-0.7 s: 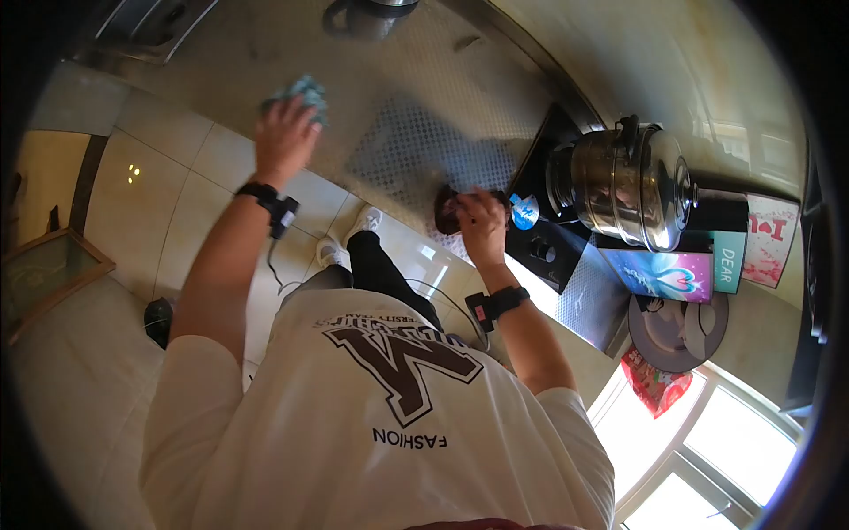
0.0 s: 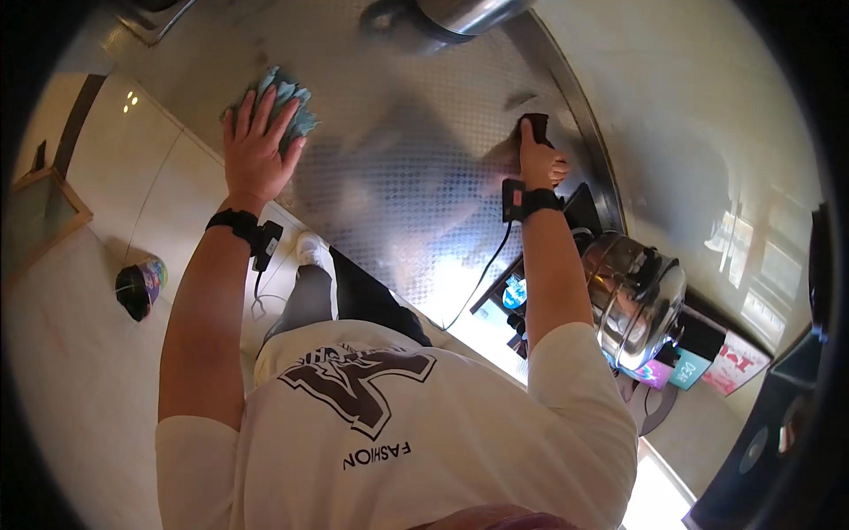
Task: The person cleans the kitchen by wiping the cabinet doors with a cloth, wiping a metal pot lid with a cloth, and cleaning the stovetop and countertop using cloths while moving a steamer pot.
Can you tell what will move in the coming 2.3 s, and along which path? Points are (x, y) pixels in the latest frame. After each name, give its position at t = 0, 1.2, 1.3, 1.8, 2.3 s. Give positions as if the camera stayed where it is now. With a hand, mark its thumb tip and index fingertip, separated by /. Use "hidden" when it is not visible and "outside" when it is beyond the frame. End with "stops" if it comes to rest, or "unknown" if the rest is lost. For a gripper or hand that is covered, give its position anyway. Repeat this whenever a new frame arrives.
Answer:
dark brown cloth: (533, 130) (385, 175) (433, 214) (399, 224) (479, 220)
right hand: (521, 120)/(561, 153) (366, 223)/(376, 172) (408, 255)/(422, 209) (380, 272)/(390, 225) (472, 223)/(506, 196)

